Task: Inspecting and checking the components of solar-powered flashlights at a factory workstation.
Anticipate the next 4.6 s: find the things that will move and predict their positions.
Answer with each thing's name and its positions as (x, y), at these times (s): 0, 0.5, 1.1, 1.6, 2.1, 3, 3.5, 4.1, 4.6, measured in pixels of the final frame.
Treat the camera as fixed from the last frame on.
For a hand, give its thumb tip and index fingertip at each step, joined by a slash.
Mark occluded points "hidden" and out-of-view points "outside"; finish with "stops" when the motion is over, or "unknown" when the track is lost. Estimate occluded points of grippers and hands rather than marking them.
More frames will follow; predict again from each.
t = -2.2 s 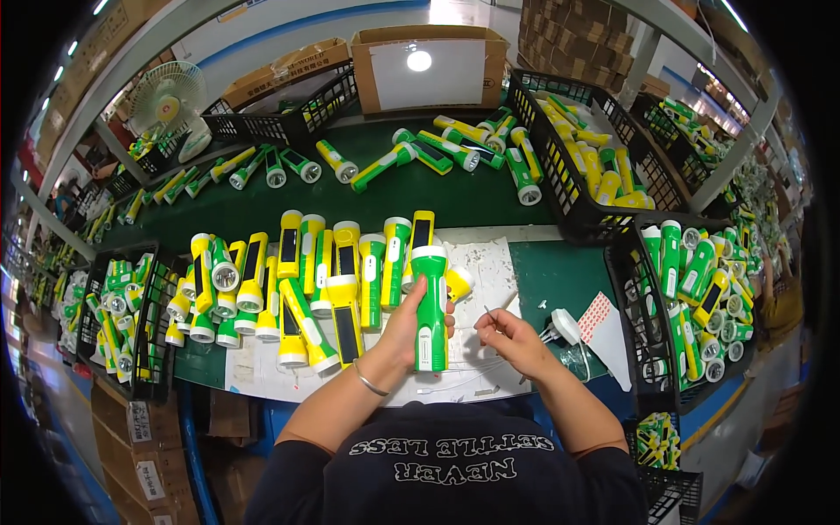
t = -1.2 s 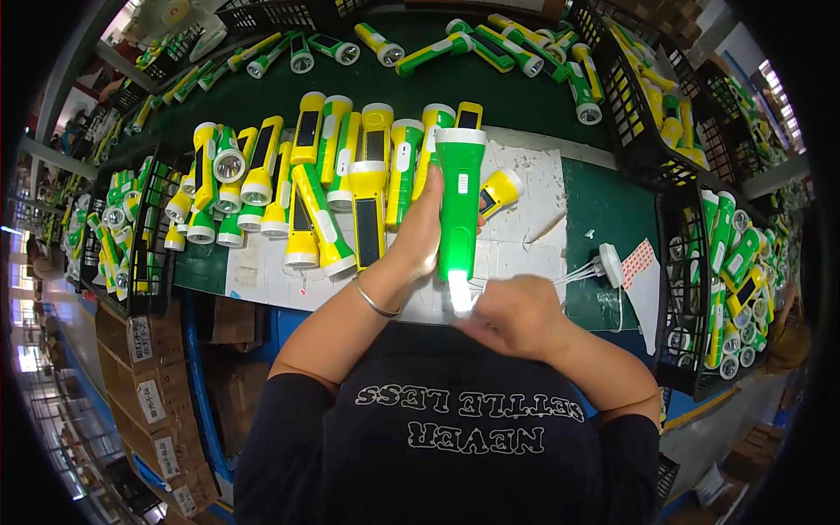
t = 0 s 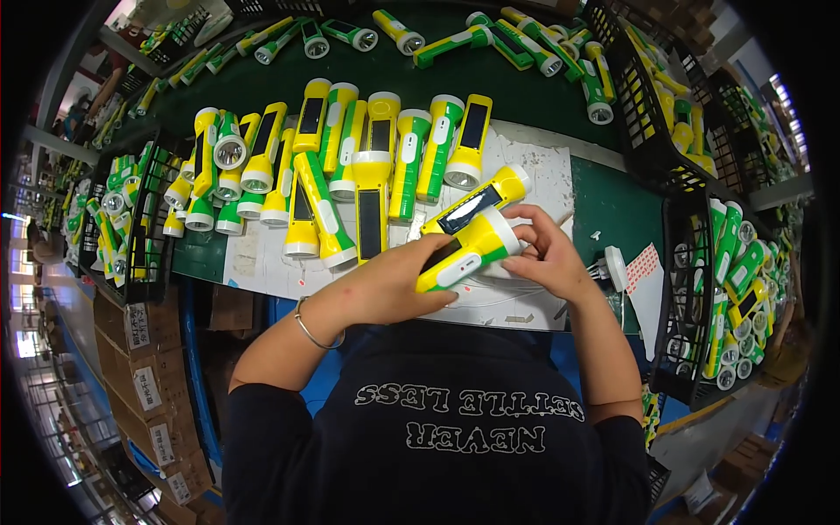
green and yellow solar flashlight: (469, 251) (459, 220) (483, 224) (486, 215) (770, 252) (761, 285) stops
green and yellow solar flashlight: (593, 92) (593, 92) (593, 92) (593, 92) (593, 92) (620, 108) (488, 207) (475, 210) (479, 226)
thin metal pry tool: hidden hidden (523, 230) hidden hidden hidden hidden (522, 223) (489, 253)
left hand: (446, 299)/(446, 239) (453, 268)/(439, 209) (469, 263)/(466, 205) (486, 256)/(483, 199) (474, 228)/(480, 183) (465, 204)/(463, 169) (480, 167)/(517, 184) (474, 170)/(491, 184) (480, 187)/(489, 188)
right hand: (501, 269)/(501, 226) (485, 258)/(491, 256) (498, 252)/(505, 255) (500, 270)/(516, 217) (748, 272)/(743, 289) (619, 121)/(628, 93) (554, 168)/(545, 149) (529, 239)/(529, 238) (492, 271)/(505, 270)

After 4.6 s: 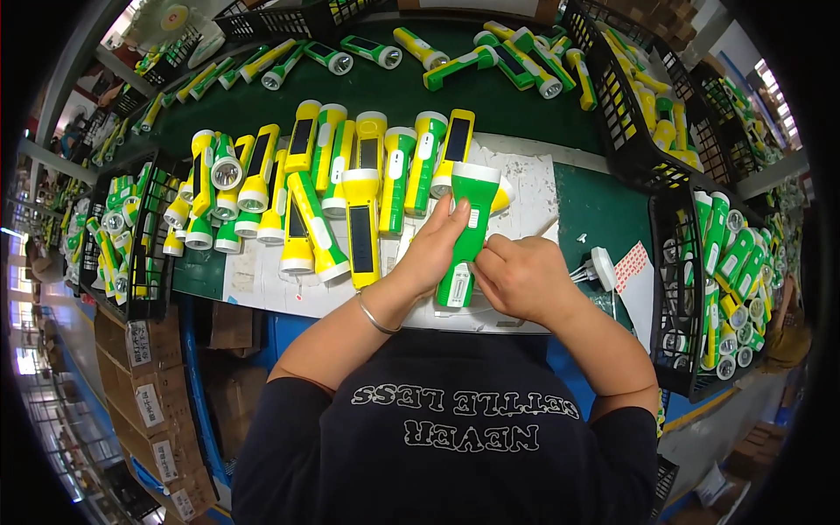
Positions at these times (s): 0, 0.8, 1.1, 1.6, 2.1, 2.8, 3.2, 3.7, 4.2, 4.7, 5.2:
green and yellow solar flashlight: (465, 236) (478, 232) (471, 243) (462, 227) (475, 231) (454, 193) (724, 197) (761, 254) hidden hidden hidden
yellow and green solar flashlight: (459, 67) (459, 67) (459, 67) (459, 67) (459, 67) (459, 67) (459, 67) (459, 67) (486, 74) (477, 80) (463, 165)
white charging cable: (515, 284) (515, 284) (515, 284) (545, 287) (515, 267) (505, 281) stops
left hand: (463, 199)/(473, 199) (479, 261)/(470, 218) (410, 276)/(412, 240) (460, 275)/(447, 219) (477, 274)/(465, 217) (464, 236)/(441, 187) (457, 228)/(463, 178) (462, 220)/(477, 195) (445, 226)/(453, 206) (438, 219)/(448, 202) (438, 146)/(489, 157)
right hand: (479, 278)/(491, 277) (504, 235)/(511, 203) (530, 268)/(525, 205) (471, 253)/(480, 236) (504, 251)/(502, 270) (496, 273)/(505, 246) (694, 239)/(700, 244) (750, 244)/(765, 251) (456, 88)/(465, 84) (476, 100)/(463, 78) (481, 220)/(472, 181)

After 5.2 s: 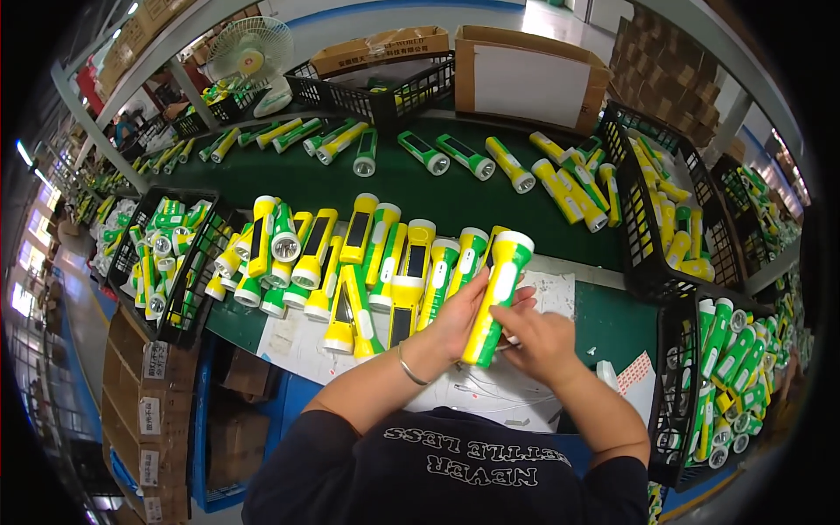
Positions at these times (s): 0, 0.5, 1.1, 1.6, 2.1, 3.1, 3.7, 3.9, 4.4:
yellow and green solar flashlight: (497, 299) (483, 328) (487, 337) (474, 326) (462, 321) (479, 363) (472, 335) (485, 337) (495, 343)
thin metal pry tool: hidden hidden (513, 358) (460, 434) (459, 439) hidden hidden hidden hidden
white charging cable: (516, 388) (516, 388) (516, 388) (516, 388) (516, 388) (516, 388) (508, 386) (522, 379) (532, 373)
left hand: (476, 268)/(518, 281) (479, 295)/(499, 310) (490, 310)/(501, 315) (456, 294)/(488, 305) (441, 290)/(479, 306) (437, 383)/(443, 350) (467, 370)/(456, 325) (479, 377)/(469, 330) (487, 378)/(482, 336)
right hand: (504, 336)/(501, 305) (525, 368)/(532, 343) (518, 368)/(522, 366) (478, 433)/(483, 430) (468, 435)/(482, 432) (517, 382)/(523, 326) (481, 378)/(487, 372) (503, 370)/(506, 367) (509, 364)/(506, 378)

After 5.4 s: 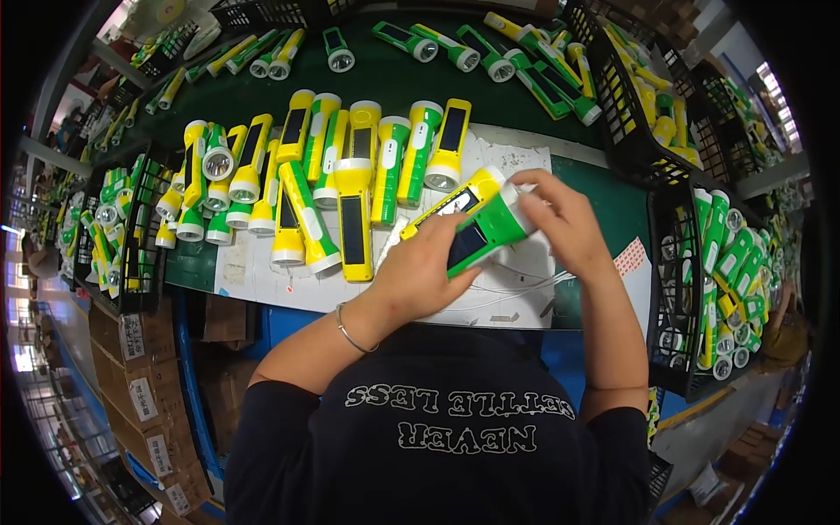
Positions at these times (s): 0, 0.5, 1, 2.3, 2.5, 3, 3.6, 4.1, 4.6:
yellow and green solar flashlight: (483, 234) (484, 240) (493, 200) (662, 102) (651, 88) hidden hidden hidden hidden
yellow and green solar flashlight: (538, 84) (538, 84) (538, 84) (538, 84) (538, 84) (535, 91) (468, 205) (465, 215) (462, 222)
thin metal pry tool: hidden hidden hidden hidden hidden hidden (489, 246) (487, 241) (478, 262)
left hand: (471, 274)/(460, 219) (465, 273)/(462, 230) (484, 237)/(481, 186) (427, 163)/(459, 152) (435, 173)/(458, 159) (447, 159)/(473, 161) (455, 171)/(481, 193) (456, 178)/(478, 194) (456, 184)/(478, 190)
right hand: (525, 197)/(521, 195) (507, 199)/(509, 209) (533, 154)/(518, 177) (655, 115)/(669, 135) (615, 96)/(630, 93) (553, 145)/(541, 159) (500, 246)/(489, 248) (497, 249)/(494, 247) (483, 285)/(489, 279)

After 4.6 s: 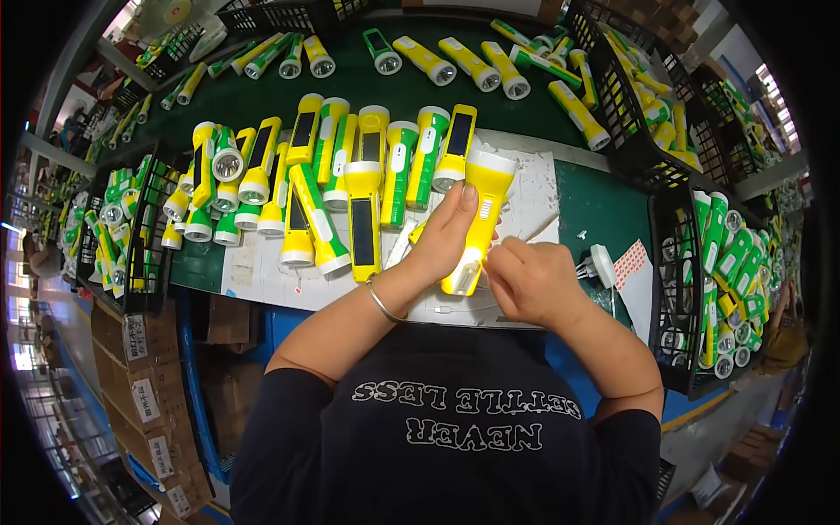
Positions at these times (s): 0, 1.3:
left hand: (464, 187)/(484, 194) (431, 274)/(432, 240)
right hand: (490, 286)/(496, 281) (524, 253)/(516, 194)

